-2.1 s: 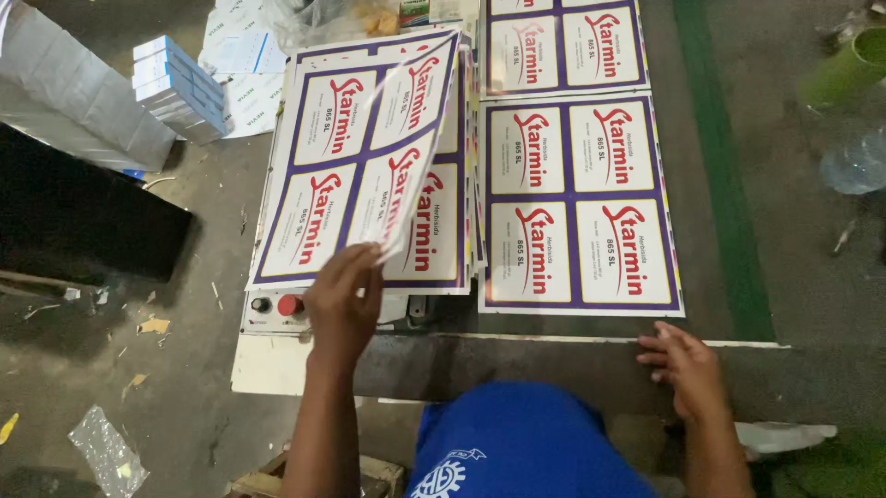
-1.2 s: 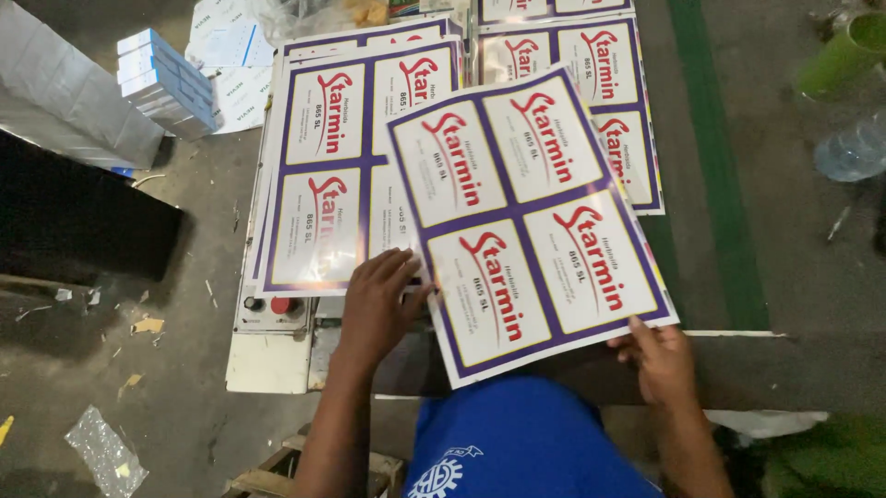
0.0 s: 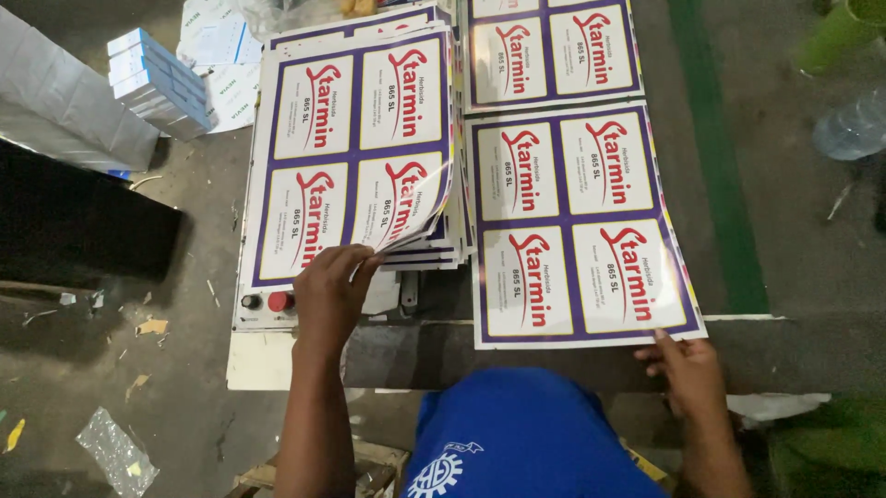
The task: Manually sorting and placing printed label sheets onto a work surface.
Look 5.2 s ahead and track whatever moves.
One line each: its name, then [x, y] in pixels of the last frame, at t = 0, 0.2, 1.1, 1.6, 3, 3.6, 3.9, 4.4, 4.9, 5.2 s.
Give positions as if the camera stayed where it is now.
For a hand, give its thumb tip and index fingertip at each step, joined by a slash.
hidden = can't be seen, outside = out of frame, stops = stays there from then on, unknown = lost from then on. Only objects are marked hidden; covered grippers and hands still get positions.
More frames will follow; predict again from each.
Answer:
purple Starmin label sheet: [574, 224] [568, 202] [551, 109] [551, 109] [551, 109] [551, 109] [551, 109] hidden hidden hidden
purple Starmin label sheet: [354, 159] [350, 161] [480, 204] [601, 222] outside stops
purple Starmin label sheet: hidden hidden [341, 167] [367, 160] [387, 192] [496, 228] [575, 217] [600, 239] [579, 239] [561, 214]
purple Starmin label sheet: hidden hidden hidden hidden [342, 157] [342, 157] [342, 157] [360, 170] [360, 177] [351, 179]
left hand: [376, 256]/[367, 253] [354, 247]/[349, 239] [521, 330]/[513, 301] [408, 286]/[400, 260] [449, 296]/[447, 286] [477, 305]/[468, 284] [427, 294]/[403, 251] [404, 265]/[399, 257] [403, 268]/[394, 262] [404, 276]/[399, 269]
right hand: [659, 333]/[657, 324] [644, 296]/[639, 295] [563, 306]/[557, 298] [674, 333]/[673, 326] [616, 326]/[608, 313] [597, 310]/[592, 305] [651, 315]/[647, 310] [671, 349]/[670, 341] [645, 344]/[644, 338] [620, 307]/[623, 296]

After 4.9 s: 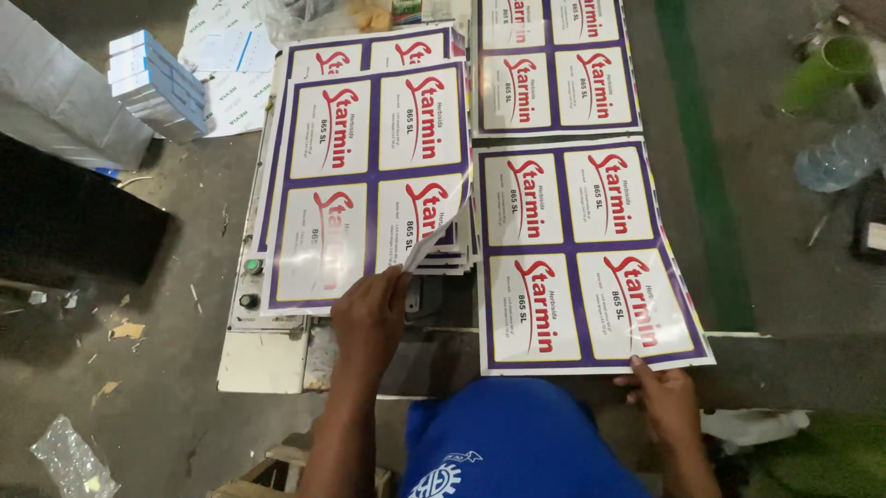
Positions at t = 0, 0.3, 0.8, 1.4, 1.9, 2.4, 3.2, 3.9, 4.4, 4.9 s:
purple Starmin label sheet: [581, 252] [565, 227] [562, 46] [562, 46] [562, 46] [562, 46] [562, 46] [562, 46] [562, 46] hidden
purple Starmin label sheet: [370, 183] [360, 185] [345, 196] [295, 217] [446, 222] [602, 222] [571, 212] [603, 109] stops
purple Starmin label sheet: [365, 58] [365, 58] [365, 58] [365, 58] [365, 58] [365, 58] [365, 58] [394, 173] [515, 196] [598, 229]
left hand: [405, 275]/[397, 269] [407, 283]/[402, 276] [436, 303]/[433, 289] [466, 333]/[463, 314] [466, 304]/[463, 287] [465, 288]/[455, 273] [417, 278]/[417, 260] [477, 293]/[473, 284] [499, 305]/[496, 287] [413, 268]/[411, 253]
right hand: [635, 360]/[634, 354] [612, 322]/[614, 312] [593, 319]/[589, 308] [512, 314]/[507, 310] [612, 312]/[609, 303] [668, 324]/[662, 315] [658, 315]/[654, 306] [564, 301]/[558, 286] [579, 305]/[571, 300] [667, 343]/[669, 332]

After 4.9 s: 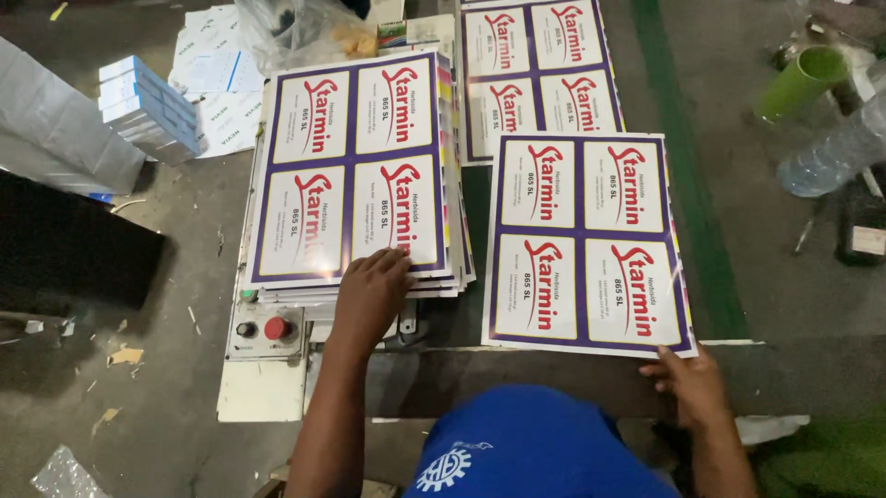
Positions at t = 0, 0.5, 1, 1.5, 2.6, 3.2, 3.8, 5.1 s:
purple Starmin label sheet: [584, 238] [584, 231] [552, 196] [521, 58] [521, 58] [521, 58] [521, 58] hidden
purple Starmin label sheet: [352, 163] [349, 167] [347, 170] [395, 198] [577, 250] [557, 217] [534, 82] [534, 82]
purple Starmin label sheet: hidden hidden hidden [283, 166] [347, 166] [363, 174] [417, 229] [562, 255]
left hand: [409, 279]/[407, 265] [395, 264]/[389, 261] [384, 259]/[381, 255] [484, 309]/[483, 295] [391, 266]/[389, 262] [411, 278]/[409, 276] [539, 341]/[533, 327] [249, 333]/[228, 339]
right hand: [658, 349]/[660, 338] [665, 347]/[664, 340] [627, 286]/[623, 287] [562, 305]/[554, 288] [669, 356]/[666, 348] [633, 312]/[628, 311] [559, 323]/[549, 316] [673, 372]/[667, 364]

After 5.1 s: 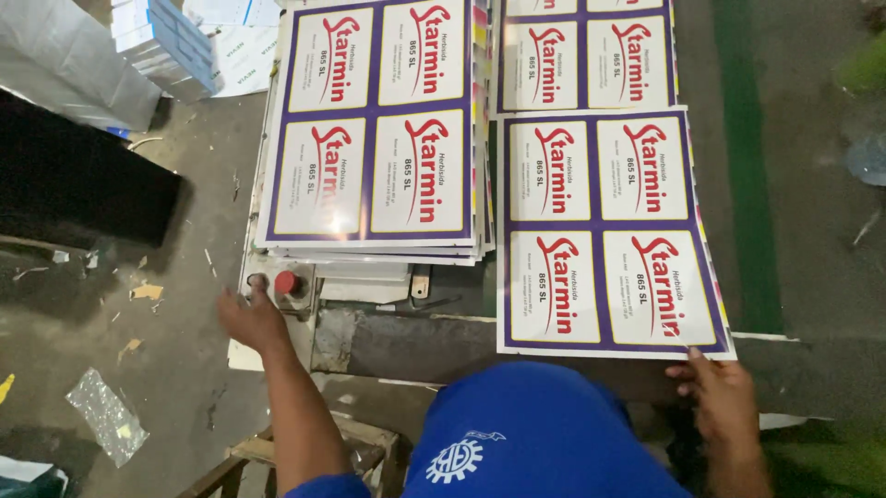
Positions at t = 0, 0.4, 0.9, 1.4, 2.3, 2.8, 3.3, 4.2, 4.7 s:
purple Starmin label sheet: [604, 231] [590, 209] outside outside outside outside outside hidden hidden
purple Starmin label sheet: [374, 118] [374, 118] [373, 128] [482, 180] [622, 226] [601, 190] [611, 18] stops
purple Starmin label sheet: hidden hidden hidden [344, 110] [371, 115] [370, 119] [457, 186] [614, 229] [605, 229]
purple Starmin label sheet: hidden hidden hidden hidden hidden hidden [353, 112] [353, 112] [386, 110]
left hand: [262, 282]/[242, 286] [440, 264]/[416, 224] [408, 243]/[405, 234] [555, 317]/[551, 297] [419, 246]/[423, 231] [402, 216]/[397, 211] [542, 312]/[540, 301] [419, 252]/[419, 236] [412, 236]/[409, 234]
right hand: [695, 353]/[689, 345] [673, 328]/[673, 318] [668, 298]/[662, 288] [560, 294]/[547, 293] [684, 343]/[680, 337] [653, 296]/[651, 290] [581, 314]/[572, 293] [701, 348]/[698, 342] [687, 348]/[682, 341]

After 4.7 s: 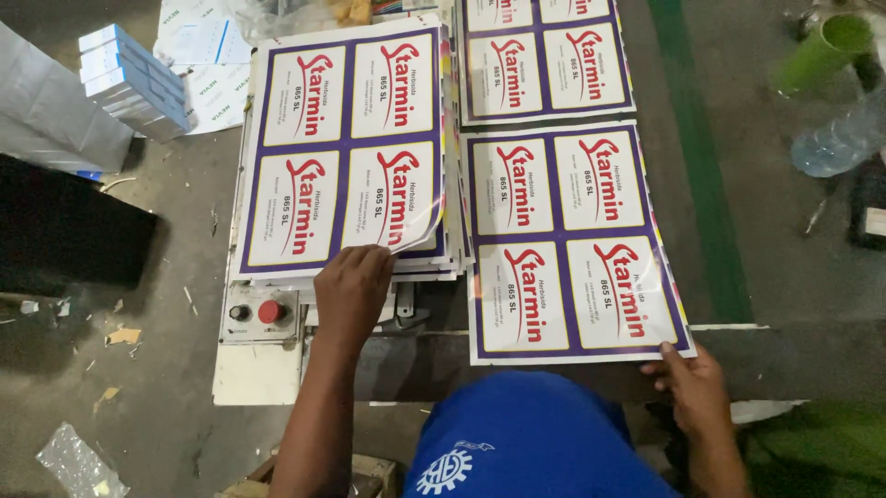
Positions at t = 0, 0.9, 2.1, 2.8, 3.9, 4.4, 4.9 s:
purple Starmin label sheet: [569, 239] [517, 40] [517, 40] [517, 40] [517, 40] hidden hidden
purple Starmin label sheet: [345, 148] [413, 195] [581, 247] [556, 184] [500, 39] stops
purple Starmin label sheet: hidden [294, 124] [340, 152] [360, 167] [510, 223] [563, 242] [548, 204]
left hand: [389, 259]/[386, 258] [502, 310]/[501, 301] [385, 255]/[383, 250] [409, 275]/[406, 267] [432, 263]/[412, 234] [386, 252]/[383, 250] [375, 251]/[371, 248]
right hand: [665, 347]/[659, 340] [557, 313]/[549, 292] [680, 353]/[675, 350] [629, 284]/[627, 281] unknown

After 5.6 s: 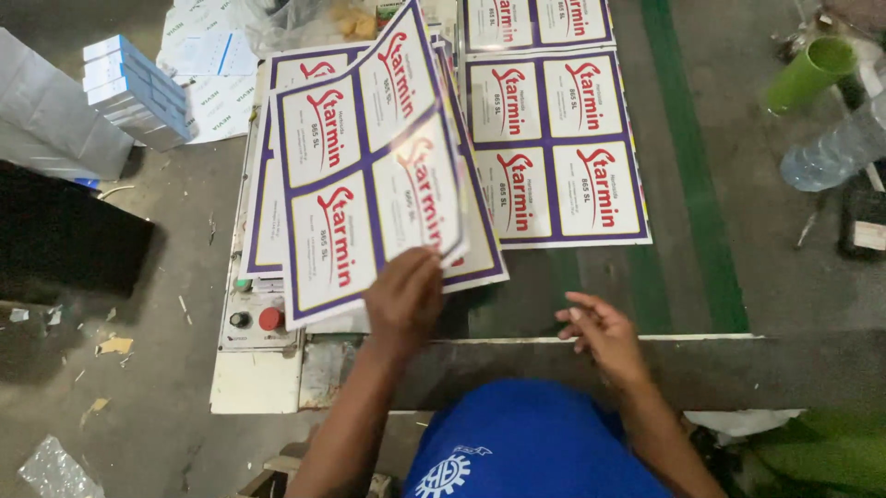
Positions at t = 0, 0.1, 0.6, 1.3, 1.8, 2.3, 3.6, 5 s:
purple Starmin label sheet: [371, 166] [399, 187] [503, 214] [570, 240] [553, 189] [550, 141] [550, 141] hidden
purple Starmin label sheet: [464, 228] [446, 226] [372, 217] [357, 180] [349, 186] [405, 206] [570, 236] hidden
purple Starmin label sheet: [274, 166] [274, 166] [274, 166] [274, 166] [274, 166] [274, 166] [352, 152] hidden
left hand: [437, 268]/[432, 259] [482, 297]/[482, 280] [452, 293]/[442, 271] [420, 302]/[409, 266] [400, 283]/[397, 271] [485, 307]/[487, 286] [384, 248]/[376, 247] unknown
right hand: [575, 312]/[569, 296] [553, 312]/[543, 294] [606, 308]/[601, 303] [648, 341]/[647, 332] [627, 280]/[622, 277] [537, 311]/[527, 298] [636, 344]/[631, 336] unknown

